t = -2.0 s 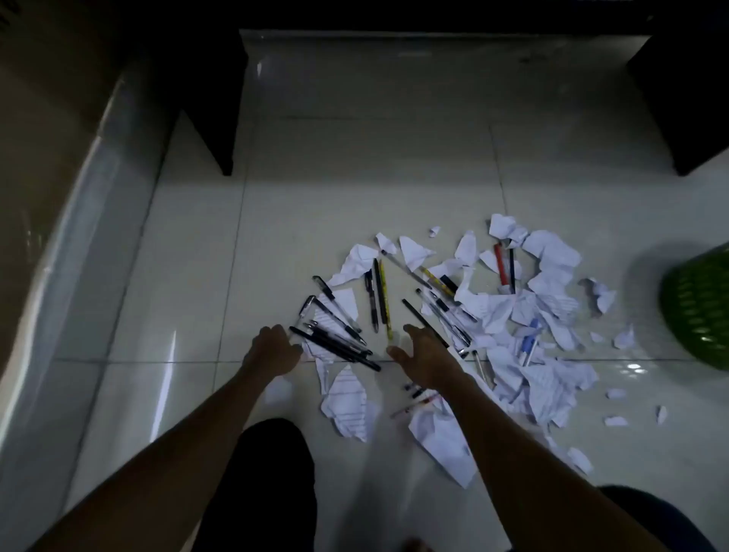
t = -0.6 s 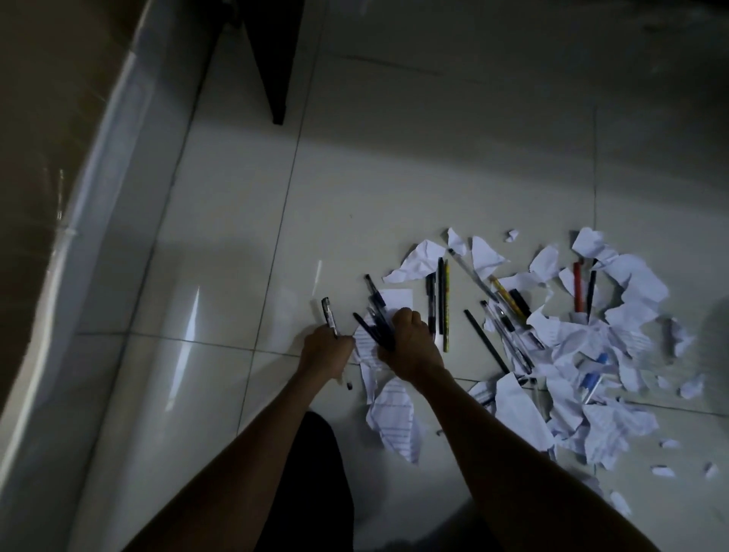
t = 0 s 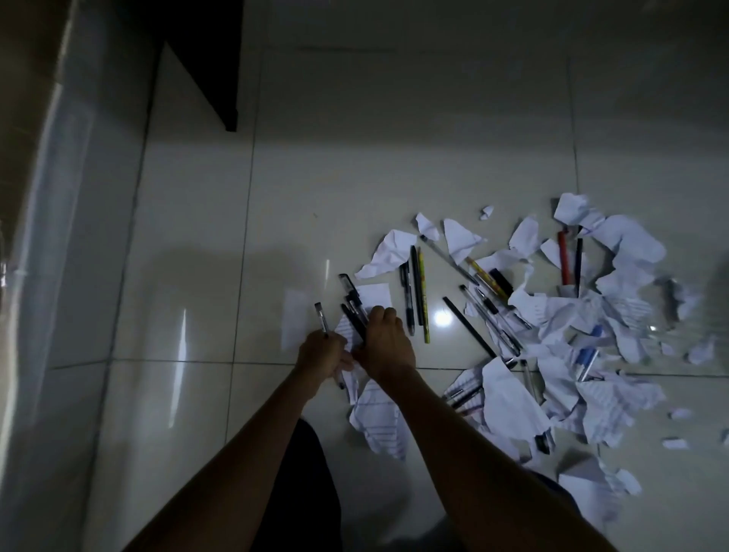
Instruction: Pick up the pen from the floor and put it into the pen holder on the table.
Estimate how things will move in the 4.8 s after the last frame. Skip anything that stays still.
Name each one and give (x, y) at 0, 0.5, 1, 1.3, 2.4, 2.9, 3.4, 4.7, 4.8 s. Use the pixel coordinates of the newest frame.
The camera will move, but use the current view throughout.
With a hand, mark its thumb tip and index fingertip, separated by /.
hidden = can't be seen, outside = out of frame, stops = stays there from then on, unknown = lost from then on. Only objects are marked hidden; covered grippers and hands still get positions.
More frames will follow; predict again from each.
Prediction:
bunch of black pens: (358, 319) (355, 320) (361, 323) (363, 328) (363, 351) (384, 357) (390, 362) (375, 318) (379, 316)
left hand: (343, 344)/(349, 349) (349, 332)/(362, 334) (368, 329)/(375, 330) (391, 313)/(385, 323) (365, 326)/(367, 327) (400, 341)/(401, 345) (408, 343)/(407, 335) (400, 304)/(394, 314) (403, 303)/(399, 316)
right hand: (359, 347)/(370, 318) (366, 337)/(373, 317) (373, 335)/(377, 318) (368, 348)/(371, 323) (420, 358)/(416, 372) (438, 345)/(405, 366) (434, 355)/(389, 373) (506, 289)/(502, 279) (502, 283)/(503, 270)

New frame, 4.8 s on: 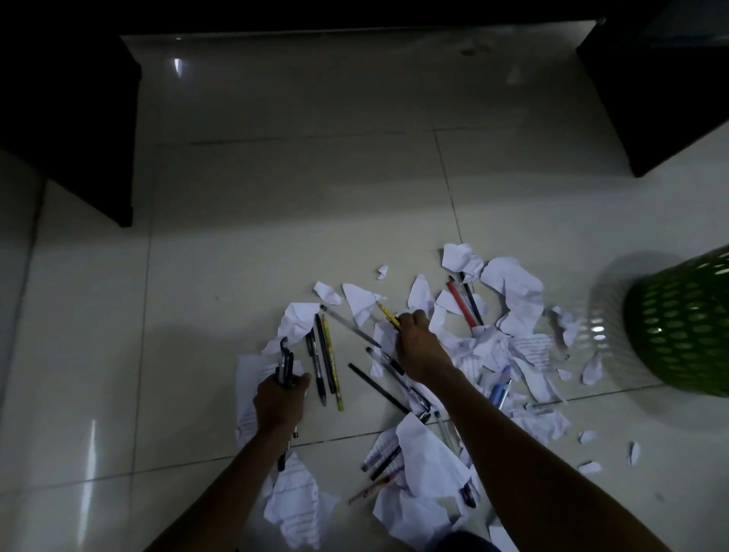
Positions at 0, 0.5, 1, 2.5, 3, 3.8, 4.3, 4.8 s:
bunch of black pens: (285, 393) (287, 391) (272, 396) (254, 456) (260, 477) (239, 518) (210, 529) (194, 511)
bunch of yellow pencils and pens: (398, 324) (356, 320) (331, 344) (329, 384) (368, 391) (364, 459) (328, 525) (334, 508)
left hand: (309, 374)/(304, 390) (301, 371)/(303, 381) (283, 374)/(287, 379) (270, 434)/(276, 442) (274, 451)/(281, 459) (270, 462)/(272, 497) (240, 479)/(242, 503) (234, 475)/(235, 476)
right hand: (402, 338)/(404, 324) (352, 333)/(360, 318) (328, 339)/(338, 337) (325, 389)/(334, 378) (359, 401)/(375, 391) (316, 455)/(338, 451) (280, 487)/(303, 505) (285, 463)/(317, 492)

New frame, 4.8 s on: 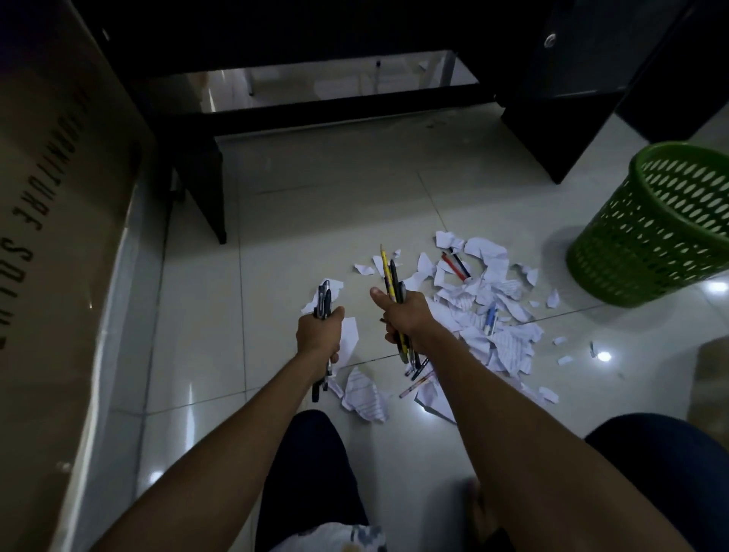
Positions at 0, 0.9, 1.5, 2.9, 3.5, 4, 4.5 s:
bunch of black pens: (321, 336) (321, 288) outside hidden outside outside outside
bunch of yellow pencils and pens: (399, 313) (429, 249) outside outside outside outside outside
left hand: (343, 309)/(340, 319) (348, 252)/(345, 266) outside unknown
right hand: (371, 290)/(389, 304) (396, 233)/(418, 247) outside outside outside outside outside

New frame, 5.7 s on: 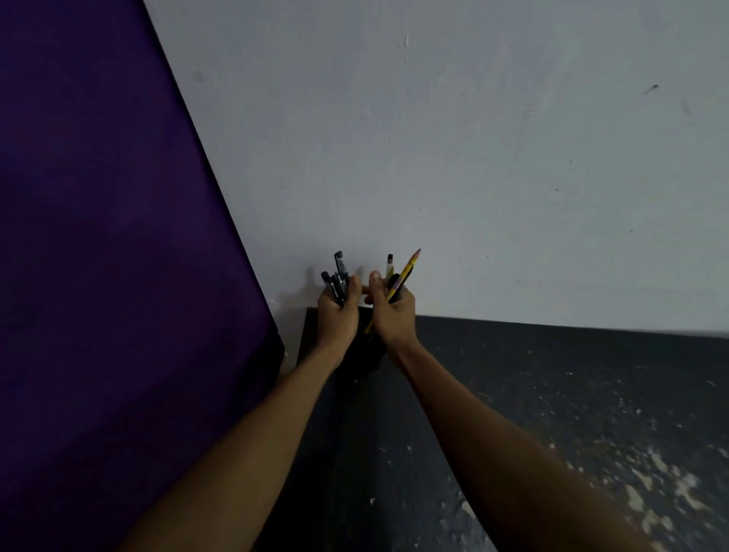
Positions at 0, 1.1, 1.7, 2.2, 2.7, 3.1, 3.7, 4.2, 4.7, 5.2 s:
bunch of black pens: (342, 298) (360, 329) stops
bunch of yellow pencils and pens: (393, 296) (372, 324) stops
left hand: (356, 276)/(364, 288) (358, 298)/(360, 296) (342, 297)/(343, 292) (344, 345)/(336, 320) (349, 477)/(337, 422) outside/(303, 548) outside outside outside outside
right hand: (374, 274)/(365, 289) (404, 270)/(372, 278) (376, 282)/(378, 285) (398, 329)/(419, 308) (421, 476)/(454, 425) outside/(446, 539) outside outside outside outside

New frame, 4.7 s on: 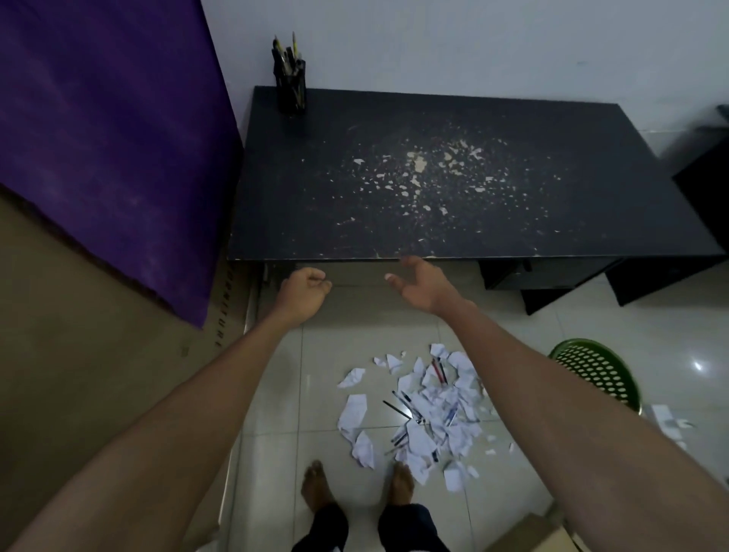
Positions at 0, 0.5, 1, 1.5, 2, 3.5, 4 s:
left hand: (329, 280)/(324, 275) (409, 316)/(399, 306) (440, 372)/(428, 361) (431, 396)/(424, 387) (410, 413)/(405, 406) (403, 423)/(401, 418) (403, 441)/(398, 433)
right hand: (387, 276)/(403, 261) (470, 317)/(479, 303) (516, 348)/(521, 332) (498, 379)/(502, 367) (455, 404)/(460, 396) (434, 436)/(432, 427) (429, 428)/(429, 425)

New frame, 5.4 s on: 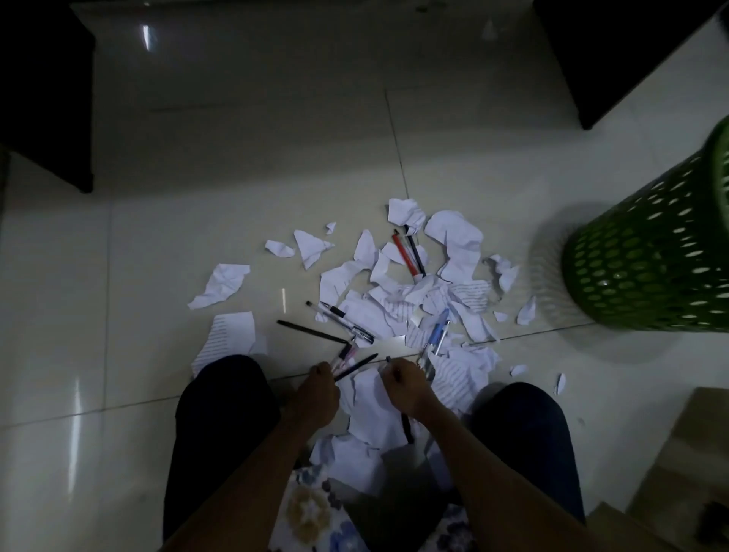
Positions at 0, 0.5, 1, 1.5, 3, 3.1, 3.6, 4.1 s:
bunch of black and pink pens: (339, 370) (350, 349) (359, 339) (356, 326) (310, 296) (311, 295) (312, 303) (316, 307)
bunch of blue, red and black pens: (437, 333) (441, 338) (439, 333) (452, 302) (415, 251) (412, 246) (405, 238) (412, 254)
left hand: (332, 384)/(325, 372) (344, 354)/(327, 374) (359, 340)/(346, 346) (354, 336)/(352, 345) (349, 298)/(308, 319) (353, 301)/(312, 318) (339, 322)/(314, 321) (326, 329)/(313, 324)
right hand: (386, 369)/(384, 381) (441, 339)/(447, 343) (427, 342)/(448, 336) (444, 294)/(449, 305) (403, 248)/(415, 256) (403, 243)/(414, 253) (397, 235)/(401, 244) (400, 255)/(403, 266)

